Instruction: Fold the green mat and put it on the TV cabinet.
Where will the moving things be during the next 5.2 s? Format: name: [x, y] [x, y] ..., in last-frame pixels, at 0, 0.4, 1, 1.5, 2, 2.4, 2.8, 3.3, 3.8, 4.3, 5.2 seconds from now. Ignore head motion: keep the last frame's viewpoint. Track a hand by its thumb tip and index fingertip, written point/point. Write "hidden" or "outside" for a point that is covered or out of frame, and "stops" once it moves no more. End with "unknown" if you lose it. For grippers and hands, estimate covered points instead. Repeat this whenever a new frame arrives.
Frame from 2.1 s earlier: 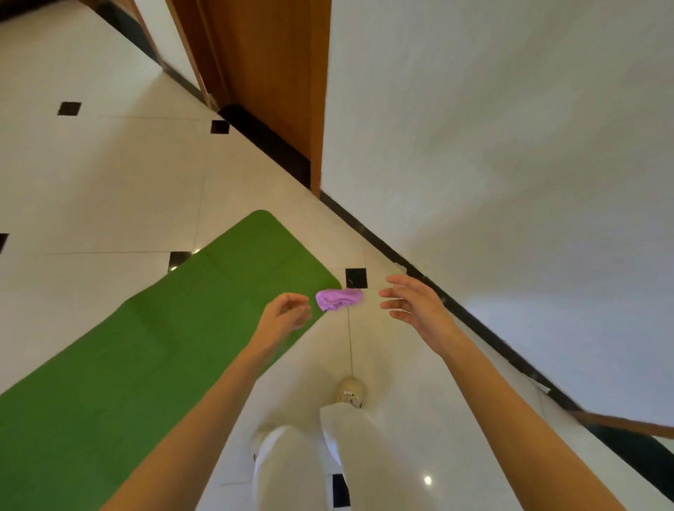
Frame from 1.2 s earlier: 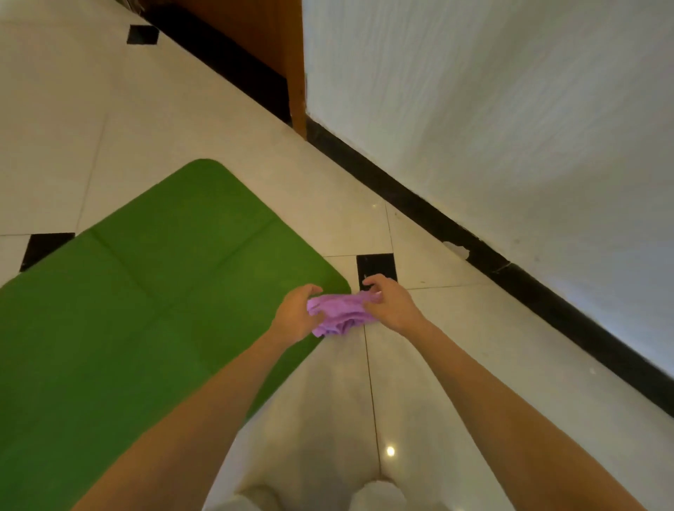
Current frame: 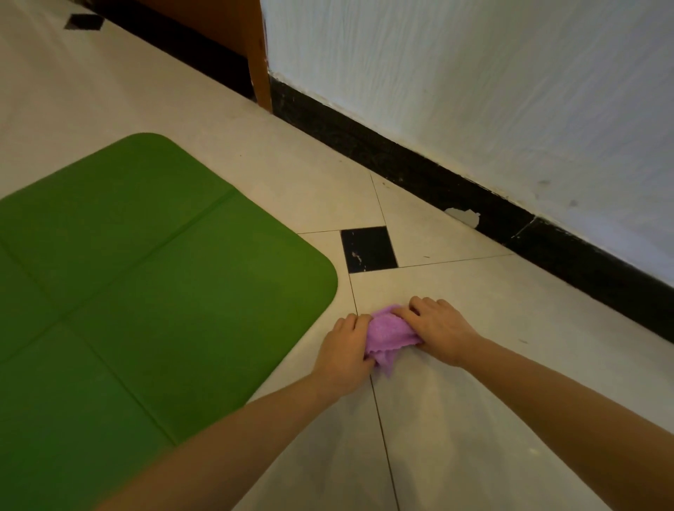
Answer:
green and blue foldable mat: [105, 316] [105, 316] [105, 316] outside outside outside outside outside outside outside outside
left hand: [377, 352]/[372, 319] [296, 333]/[305, 295] outside/[112, 476] outside/[109, 484] outside [123, 496]/[125, 447] outside/[112, 459] outside/[90, 500] outside outside outside
right hand: [399, 336]/[389, 304] [383, 312]/[366, 270] [211, 398]/[174, 374] [193, 465]/[127, 427] [188, 463]/[141, 424] [178, 455]/[149, 426] [174, 445]/[153, 424] [178, 439]/[134, 432] [156, 435]/[76, 447] outside outside

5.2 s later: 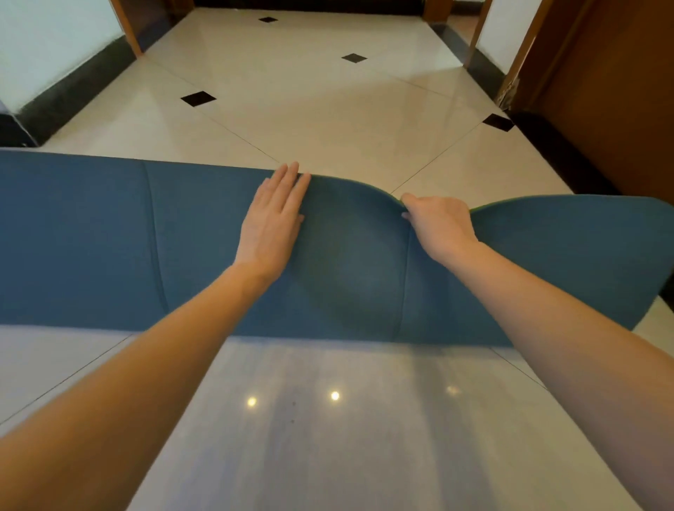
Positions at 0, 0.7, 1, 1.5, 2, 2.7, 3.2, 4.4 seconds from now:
green and blue foldable mat: [211, 248] [232, 264] [228, 268] [220, 266] [180, 309] [304, 346] [352, 351] [290, 348]
left hand: [291, 212]/[299, 177] [330, 333]/[318, 280] [306, 347]/[303, 303] [297, 319]/[313, 290] [300, 371]/[316, 339] [399, 417]/[428, 384] [498, 427]/[486, 386] [270, 273]/[278, 273]
right hand: [415, 213]/[415, 211] [365, 321]/[361, 267] [362, 342]/[358, 287] [374, 319]/[357, 292] [390, 367]/[363, 344] [526, 436]/[506, 385] [588, 441]/[615, 460] [470, 428]/[447, 376]

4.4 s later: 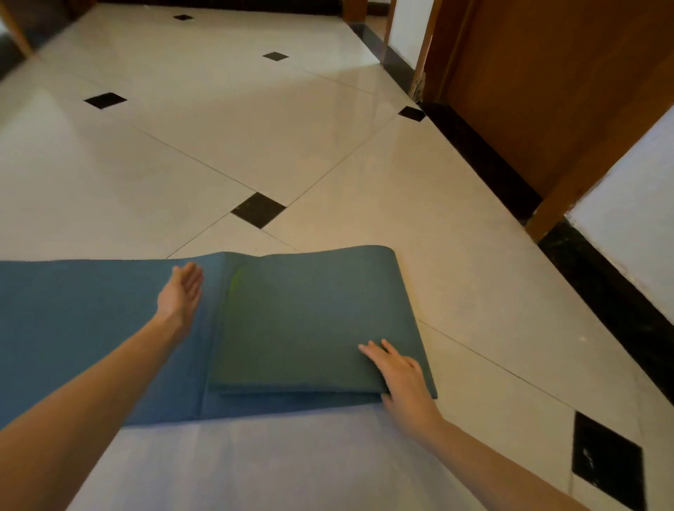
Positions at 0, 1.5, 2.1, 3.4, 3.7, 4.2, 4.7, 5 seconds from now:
green and blue foldable mat: [211, 337] [182, 332] outside outside outside outside outside outside
left hand: [183, 268]/[196, 268] [299, 364]/[309, 326] [206, 288]/[107, 223] outside outside [73, 439]/[43, 376] [85, 427]/[47, 366] [63, 435]/[27, 375]
right hand: [386, 383]/[363, 340] [424, 304]/[411, 307] [190, 242]/[213, 184] [157, 419]/[114, 372] [162, 426]/[109, 376] [114, 429]/[81, 378] [200, 389]/[123, 370] [192, 395]/[136, 383]

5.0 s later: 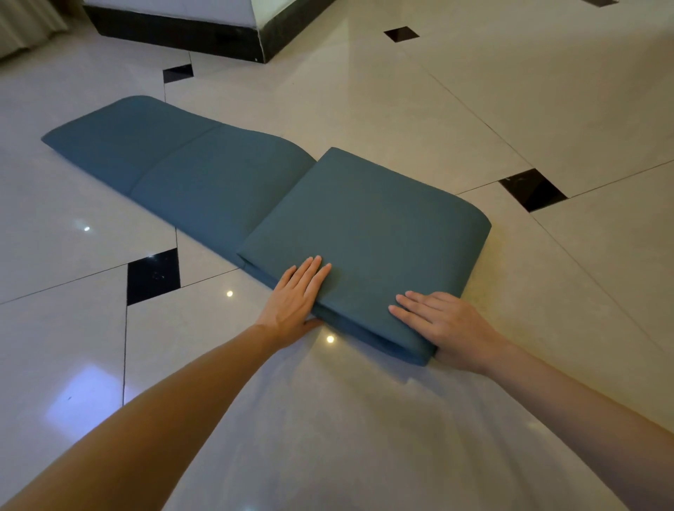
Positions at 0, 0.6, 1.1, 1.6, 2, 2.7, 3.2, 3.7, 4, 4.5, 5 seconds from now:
green and blue foldable mat: [311, 227] [272, 312] [269, 308] [273, 319] [272, 350] [271, 323] [268, 329] [262, 344] [216, 344] [137, 279] [166, 391]
left hand: [329, 317]/[328, 261] [233, 421]/[236, 371] [219, 481]/[248, 402] [219, 499]/[244, 411] [190, 464]/[220, 445] [194, 314]/[180, 344] [205, 335]/[166, 340] [170, 388]/[111, 326] [75, 396]/outside outside outside/[26, 467]
right hand: [434, 349]/[397, 312] [279, 456]/[272, 462] [316, 480]/[294, 468] [363, 470]/[321, 447] outside [300, 297]/[353, 241] [305, 301]/[345, 253] [331, 316]/[347, 245] [319, 273]/[325, 168] [298, 259]/[280, 158] [357, 472]/[307, 376]

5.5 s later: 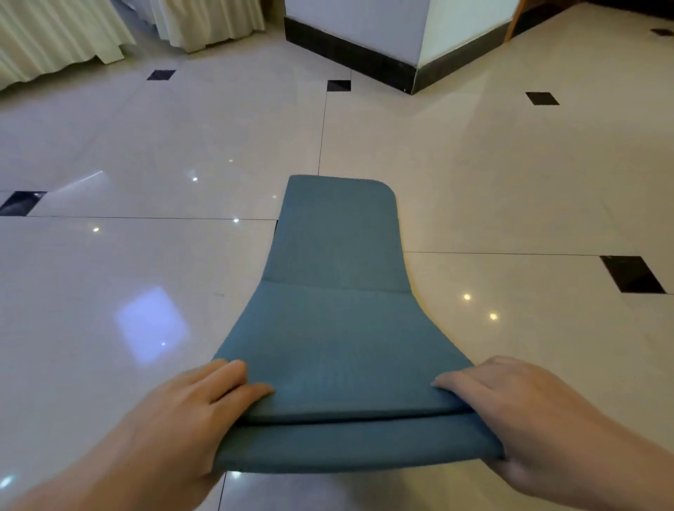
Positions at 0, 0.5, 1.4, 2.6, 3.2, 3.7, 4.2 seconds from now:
green and blue foldable mat: [348, 358] [318, 294] [330, 237] [311, 326] stops
left hand: [229, 436]/[271, 388] [242, 259]/[264, 219] [297, 247]/[291, 227] [241, 319]/[252, 299] [228, 314]/[215, 295] [245, 318]/[226, 301] [248, 292]/[223, 279]
right hand: [496, 486]/[445, 414] [403, 252]/[382, 235] [328, 273]/[332, 251] unknown

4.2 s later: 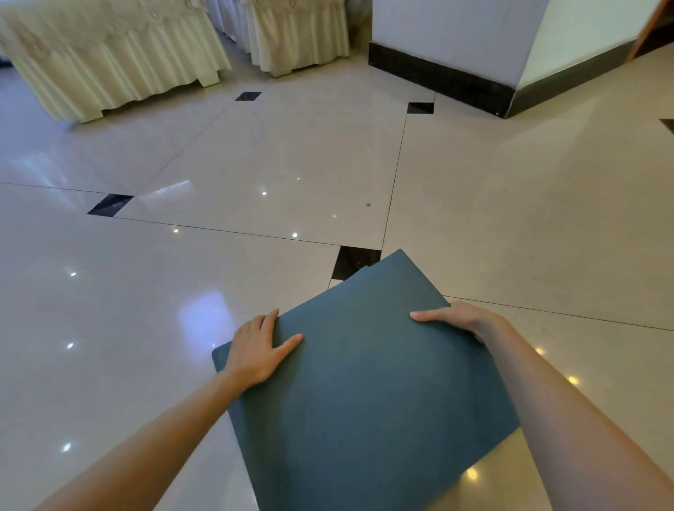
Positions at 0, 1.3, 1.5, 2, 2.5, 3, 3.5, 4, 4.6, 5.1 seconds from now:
green and blue foldable mat: [366, 388] [369, 317] [367, 330] [375, 379] [387, 357] [383, 338] hidden hidden hidden hidden
left hand: [301, 331]/[275, 307] [341, 271]/[326, 215] [346, 299]/[343, 226] [408, 354]/[415, 226] [394, 356]/[357, 270] [367, 387]/[347, 276] unknown
right hand: [408, 322]/[419, 324] [477, 322]/[466, 276] [480, 329]/[495, 242] [464, 342]/[432, 204] [396, 333]/[394, 269] [425, 406]/[417, 309] unknown

